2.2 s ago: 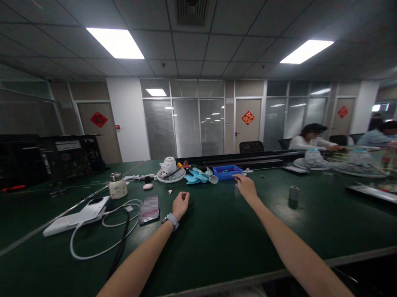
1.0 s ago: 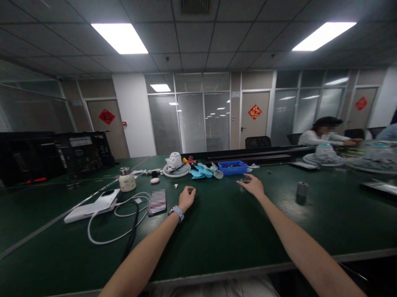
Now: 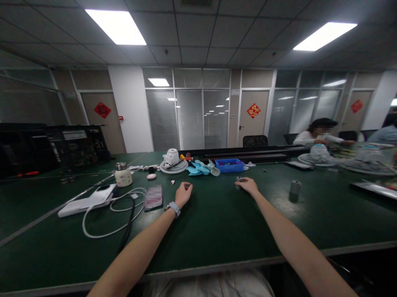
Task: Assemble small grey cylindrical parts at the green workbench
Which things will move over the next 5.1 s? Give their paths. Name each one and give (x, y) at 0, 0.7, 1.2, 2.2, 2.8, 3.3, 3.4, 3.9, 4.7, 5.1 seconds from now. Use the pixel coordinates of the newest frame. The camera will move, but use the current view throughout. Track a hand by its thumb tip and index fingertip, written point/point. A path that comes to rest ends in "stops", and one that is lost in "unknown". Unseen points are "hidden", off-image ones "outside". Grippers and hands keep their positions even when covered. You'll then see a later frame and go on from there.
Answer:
small grey metal cylinder: (239, 182) (233, 182) (206, 191) (240, 182) (240, 182) (240, 182) (240, 182) (241, 179) (208, 187) (205, 189)
left hand: (191, 185)/(189, 185) (194, 185)/(192, 185) (203, 187)/(201, 186) (188, 184)/(188, 183) (187, 188)/(188, 185) (188, 189)/(189, 186) (188, 189)/(190, 186) (188, 189)/(190, 187) (201, 184)/(199, 183) (205, 183)/(203, 185)
right hand: (236, 183)/(240, 181) (228, 183)/(233, 182) (200, 194)/(204, 191) (231, 179)/(238, 171) (206, 188)/(202, 186) (242, 175)/(239, 171) (242, 175)/(239, 172) (239, 182)/(240, 176) (204, 190)/(207, 186) (201, 193)/(204, 189)

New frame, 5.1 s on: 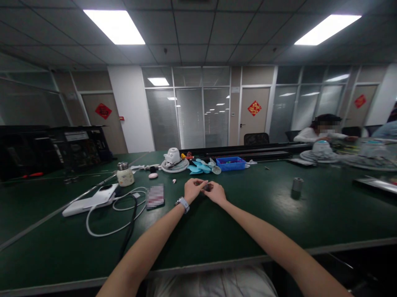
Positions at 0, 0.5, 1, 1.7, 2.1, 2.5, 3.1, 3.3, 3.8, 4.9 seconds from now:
small grey metal cylinder: (207, 187) (210, 183) (239, 179) (239, 180) (239, 180) (239, 180) (239, 180) (241, 178) (233, 180) (240, 176)
tiny dark metal insert: hidden (198, 190) (198, 191) (208, 181) (237, 171) (237, 170) hidden hidden hidden hidden
left hand: (206, 181)/(204, 183) (198, 189)/(197, 191) (191, 182)/(190, 183) (187, 186)/(187, 182) (189, 186)/(188, 183) (190, 186)/(188, 183) (191, 187)/(189, 184) (191, 187)/(189, 183) (196, 183)/(192, 181) (199, 187)/(197, 188)
right hand: (202, 190)/(206, 187) (207, 186)/(210, 183) (236, 180)/(240, 177) (214, 182)/(208, 180) (241, 173)/(237, 170) (240, 173)/(237, 170) (237, 177)/(236, 172) (236, 178)/(240, 169) (226, 180)/(231, 177) (234, 175)/(238, 173)

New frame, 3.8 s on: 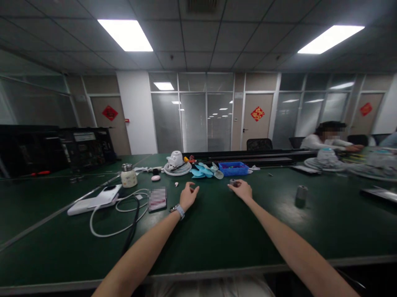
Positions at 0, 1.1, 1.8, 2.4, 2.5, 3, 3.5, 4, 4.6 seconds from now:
small grey metal cylinder: (235, 185) (241, 180) (244, 185) (244, 185) (244, 185) (245, 182) (211, 188) (207, 191) (242, 178)
tiny dark metal insert: hidden hidden (195, 196) (241, 176) (241, 176) hidden hidden hidden hidden
left hand: (197, 186)/(194, 184) (200, 190)/(199, 192) (189, 184)/(188, 184) (193, 186)/(192, 187) (193, 186)/(192, 187) (194, 187)/(192, 187) (201, 186)/(200, 186) (206, 183)/(204, 183) (201, 191)/(199, 189)
right hand: (228, 184)/(233, 182) (235, 180)/(240, 178) (196, 200)/(192, 198) (243, 176)/(241, 175) (243, 177)/(240, 176) (240, 183)/(246, 178) (207, 193)/(210, 186) (203, 195)/(205, 188) (237, 179)/(241, 175)

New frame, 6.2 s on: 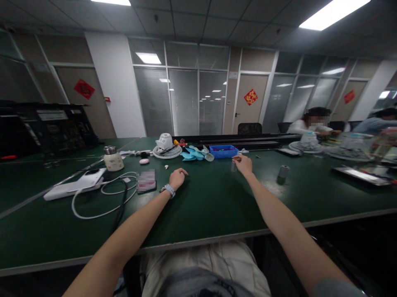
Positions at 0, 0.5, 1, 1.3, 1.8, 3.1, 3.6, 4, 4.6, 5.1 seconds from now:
small grey metal cylinder: (234, 166) (226, 166) (196, 173) (197, 172) (239, 164) (235, 167) (235, 167) (236, 165) (196, 174) (198, 172)
tiny dark metal insert: (233, 158) hidden hidden hidden (191, 178) (234, 158) (234, 159) hidden hidden hidden
left hand: (181, 174)/(187, 175) (182, 174)/(188, 175) (195, 167)/(193, 168) (191, 172)/(190, 172) (186, 169)/(185, 168) (182, 171)/(184, 169) (183, 171)/(184, 169) (184, 171)/(184, 169) (196, 169)/(194, 169) (194, 166)/(192, 167)
right hand: (235, 160)/(233, 159) (221, 168)/(226, 164) (190, 178)/(194, 171) (193, 176)/(197, 170) (234, 165)/(239, 163) (237, 159)/(235, 157) (235, 160)/(234, 159) (230, 167)/(235, 163) (191, 178)/(194, 171) (193, 177)/(196, 170)

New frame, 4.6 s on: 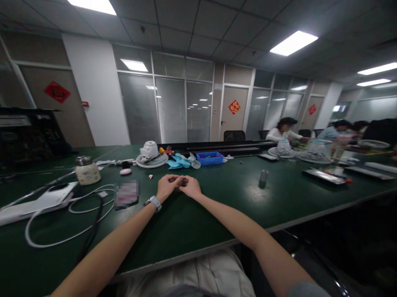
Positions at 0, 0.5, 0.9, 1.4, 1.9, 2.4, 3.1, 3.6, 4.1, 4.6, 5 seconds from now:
small grey metal cylinder: (182, 182) (184, 180) (219, 167) (220, 172) (220, 172) (220, 172) (220, 172) (222, 171) (187, 178) stops
tiny dark metal insert: hidden hidden hidden (178, 186) (178, 187) (220, 165) (219, 166) hidden hidden hidden hidden
left hand: (182, 177)/(180, 178) (180, 174)/(178, 175) (178, 183)/(176, 184) (165, 178)/(167, 175) (164, 181)/(169, 178) (165, 181)/(169, 178) (165, 181)/(169, 178) (166, 181)/(169, 178) (180, 176)/(180, 175) (185, 176)/(185, 175) (180, 171)/(180, 171)
right hand: (176, 187)/(180, 179) (179, 186)/(182, 178) (214, 168)/(218, 164) (210, 171)/(214, 164) (186, 185)/(178, 186) (222, 167)/(220, 164) (220, 168)/(219, 166) (217, 172)/(222, 169) (184, 181)/(186, 176) stops

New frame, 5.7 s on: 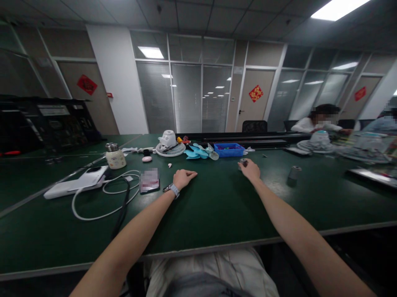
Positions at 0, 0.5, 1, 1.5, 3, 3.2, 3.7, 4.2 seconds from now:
small grey metal cylinder: (243, 164) (242, 165) (242, 165) (242, 165) (242, 165) (242, 161) (240, 165) (203, 171)
tiny dark metal insert: hidden (192, 178) (194, 178) (241, 155) hidden hidden hidden hidden
left hand: (195, 173)/(194, 173) (186, 170)/(188, 168) (187, 171)/(189, 169) (188, 171)/(190, 169) (188, 172)/(189, 169) (188, 171)/(188, 168) (188, 172)/(189, 169) (200, 168)/(200, 166)
right hand: (239, 163)/(243, 161) (204, 174)/(200, 168) (203, 178)/(194, 177) (246, 157)/(241, 154) (241, 161)/(240, 159) (238, 163)/(240, 158) (235, 166)/(239, 162) (198, 176)/(199, 167)

